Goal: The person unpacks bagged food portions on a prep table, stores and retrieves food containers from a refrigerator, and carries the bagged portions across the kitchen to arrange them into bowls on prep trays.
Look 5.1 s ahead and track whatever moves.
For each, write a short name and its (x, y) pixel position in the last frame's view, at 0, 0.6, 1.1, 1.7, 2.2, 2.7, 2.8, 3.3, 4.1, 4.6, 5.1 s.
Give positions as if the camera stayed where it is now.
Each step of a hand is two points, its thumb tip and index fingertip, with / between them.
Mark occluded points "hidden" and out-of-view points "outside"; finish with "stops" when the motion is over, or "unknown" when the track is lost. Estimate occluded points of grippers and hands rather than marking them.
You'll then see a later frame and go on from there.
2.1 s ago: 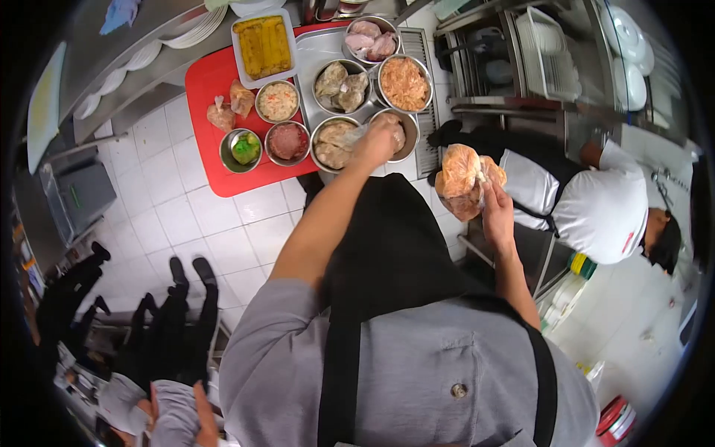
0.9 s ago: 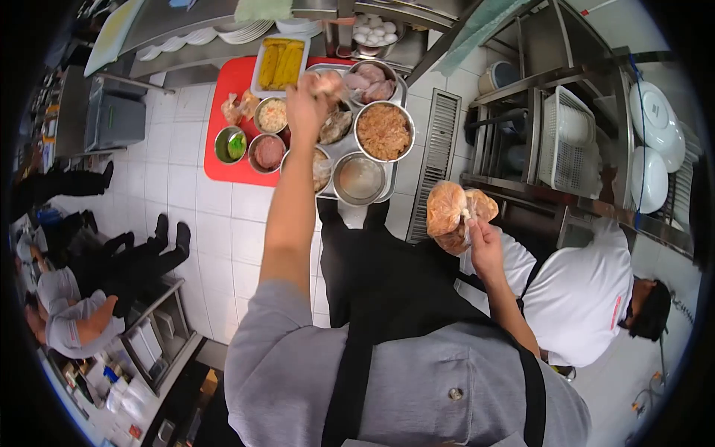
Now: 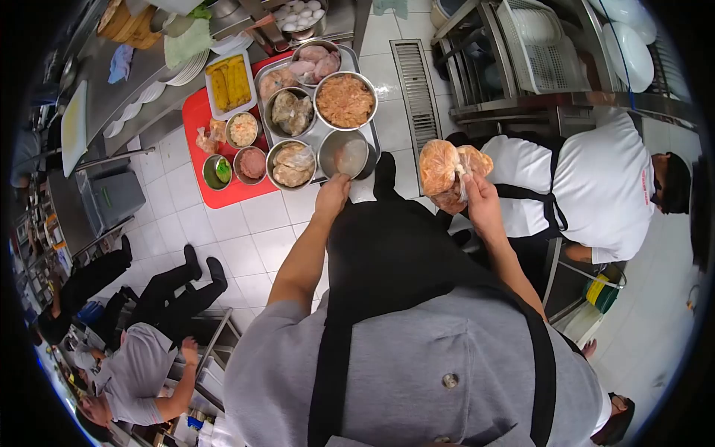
bunch of bagged orange meat portions: (451, 173) (499, 176) (519, 210) (485, 251) (463, 263) (435, 248) (441, 238) hidden hidden (464, 221) (429, 258)
deep stainless steel bowl: (346, 155) (453, 92) (469, 43) (600, 98) (641, 101) (666, 126) (667, 147) (638, 226) (620, 249) (608, 251) (616, 210)
left hand: (349, 183)/(349, 178) (442, 66)/(433, 78) (476, 53)/(461, 48) (634, 130)/(624, 88) (640, 113)/(645, 100) (663, 134)/(663, 120) (664, 150)/(665, 137) (633, 230)/(636, 224) (614, 257)/(615, 253) (614, 251)/(609, 244) (621, 215)/(617, 220)
right hand: (467, 174)/(456, 181) (509, 184)/(499, 189) (521, 224)/(510, 228) (487, 255)/(479, 256) (462, 262)/(456, 261) (437, 257)/(431, 255) (445, 258)/(438, 256) (484, 264)/(474, 259) (480, 239)/(466, 227) (468, 229)/(453, 217) (428, 272)/(425, 269)

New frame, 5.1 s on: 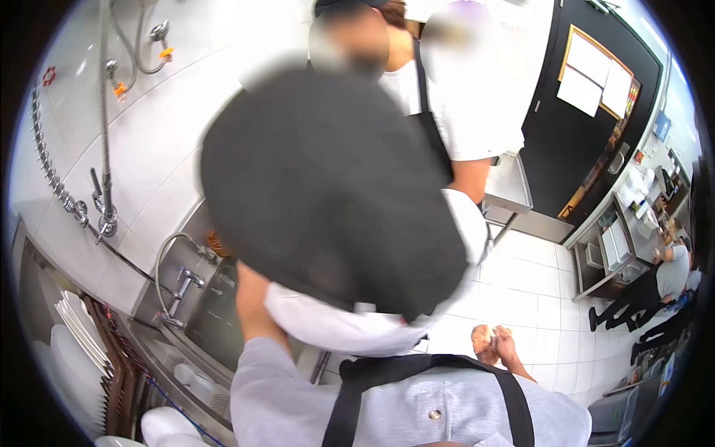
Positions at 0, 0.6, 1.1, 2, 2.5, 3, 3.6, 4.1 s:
bunch of bagged orange meat portions: (487, 341) (505, 302) (485, 294) (587, 416) (584, 414) (582, 411) (594, 417) (585, 421)
deep stainless steel bowl: (267, 252) (241, 337) (431, 400) (578, 414) (582, 412) (585, 411) (595, 416) (585, 421)
left hand: (248, 231)/(257, 230) (240, 340)/(239, 348) (450, 395)/(448, 401) (581, 394)/(587, 398) (587, 393)/(592, 400) (594, 411)/(586, 416) (600, 416)/(596, 424) (593, 421)/(586, 423)
right hand: (497, 333)/(492, 332) (508, 297)/(506, 299) (491, 289)/(491, 287) (592, 398)/(587, 401) (574, 422)/(568, 420) (584, 425)/(579, 425) (552, 445)/outside outside

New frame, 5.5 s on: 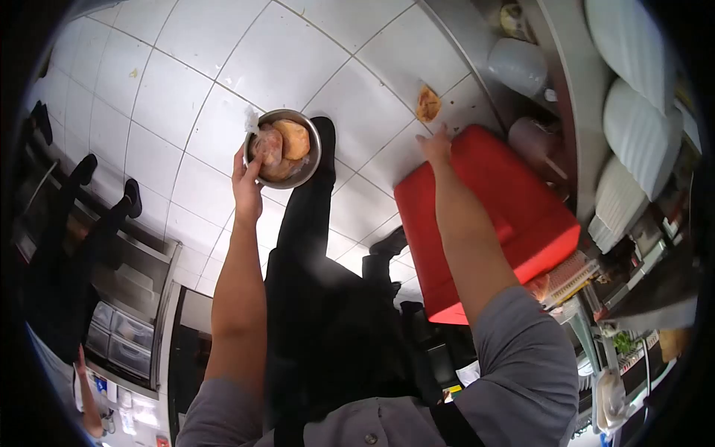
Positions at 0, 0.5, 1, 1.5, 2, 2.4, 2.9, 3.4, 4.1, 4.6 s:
bunch of bagged orange meat portions: (280, 149) (328, 144) (473, 271) (486, 355) (526, 329) (526, 323) (526, 317) (535, 324) hidden hidden
deep stainless steel bowl: (283, 149) (328, 148) (479, 294) (487, 375) (530, 350) (547, 332) (542, 334) (548, 341) (543, 326) (548, 348)
bagged pale pink meat portions: (555, 299) (555, 299) (555, 299) (555, 299) (555, 299) (555, 299) (555, 299) (554, 286) (560, 332) (555, 325)
small knotted bag of meat: (428, 105) (384, 126) (485, 338) (472, 377) (512, 353) hidden hidden hidden hidden hidden
small bag of orange meat: (535, 289) (535, 289) (535, 289) (535, 289) (559, 319) (554, 333) hidden hidden hidden hidden
left hand: (258, 157)/(252, 143) (307, 150)/(297, 128) (454, 282)/(453, 240) (473, 374)/(477, 352) (531, 343)/(530, 316) (557, 313)/(551, 295) (546, 319)/(558, 296) (554, 328)/(556, 310) (557, 311)/(552, 288) (558, 328)/(561, 316)
right hand: (417, 135)/(445, 119) (377, 134)/(391, 123) (469, 340)/(497, 306) (517, 365)/(532, 347) (549, 327)/(560, 320) (546, 339)/(564, 329) (523, 367)/(528, 363) (549, 290)/(558, 280) (554, 339)/(571, 323) (561, 324)/(573, 313)

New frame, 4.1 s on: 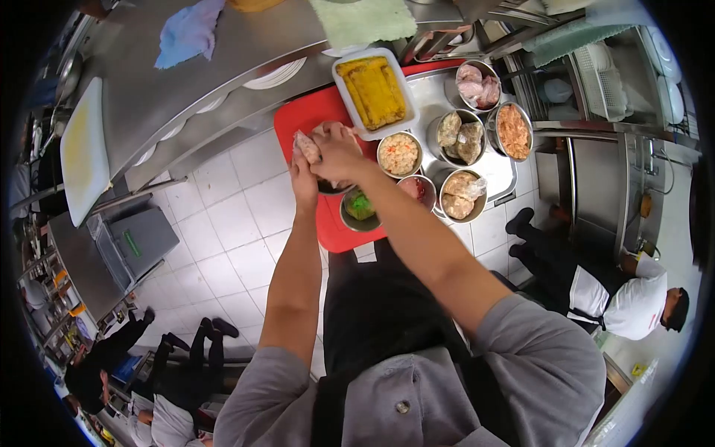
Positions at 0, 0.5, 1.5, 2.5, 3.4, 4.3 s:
bunch of bagged orange meat portions: hidden hidden (310, 165) (310, 165) (337, 193) hidden
deep stainless steel bowl: (331, 160) (322, 168) (322, 168) (322, 168) (329, 177) (513, 186)
bagged pale pink meat portions: (327, 143) (324, 148) (329, 170) (325, 158) (328, 171) (512, 184)
left hand: (298, 150)/(307, 143) (312, 150)/(306, 144) (337, 194)/(308, 175) (305, 164)/(297, 156) (300, 189)/(296, 182) (507, 176)/(499, 174)
right hand: (315, 158)/(319, 128) (329, 138)/(327, 118) (327, 177)/(323, 162) (336, 152)/(335, 141) (360, 158)/(365, 157) (523, 185)/(519, 186)

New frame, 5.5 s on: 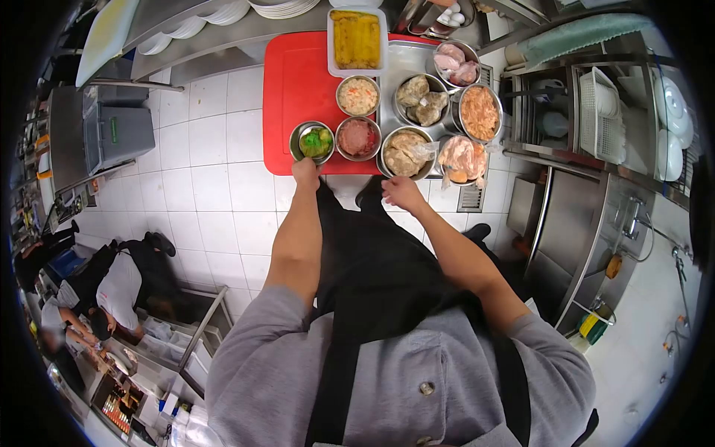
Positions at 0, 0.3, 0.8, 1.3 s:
small steel bowl of green vegetables: (312, 143) (299, 132) (329, 141) (385, 115)
left hand: (311, 155)/(306, 148) (294, 148)/(290, 135) (309, 152)/(312, 127) (359, 123)/(369, 96)
right hand: (384, 181)/(385, 189) (350, 158)/(352, 155) (324, 146)/(322, 127) (414, 122)/(423, 125)

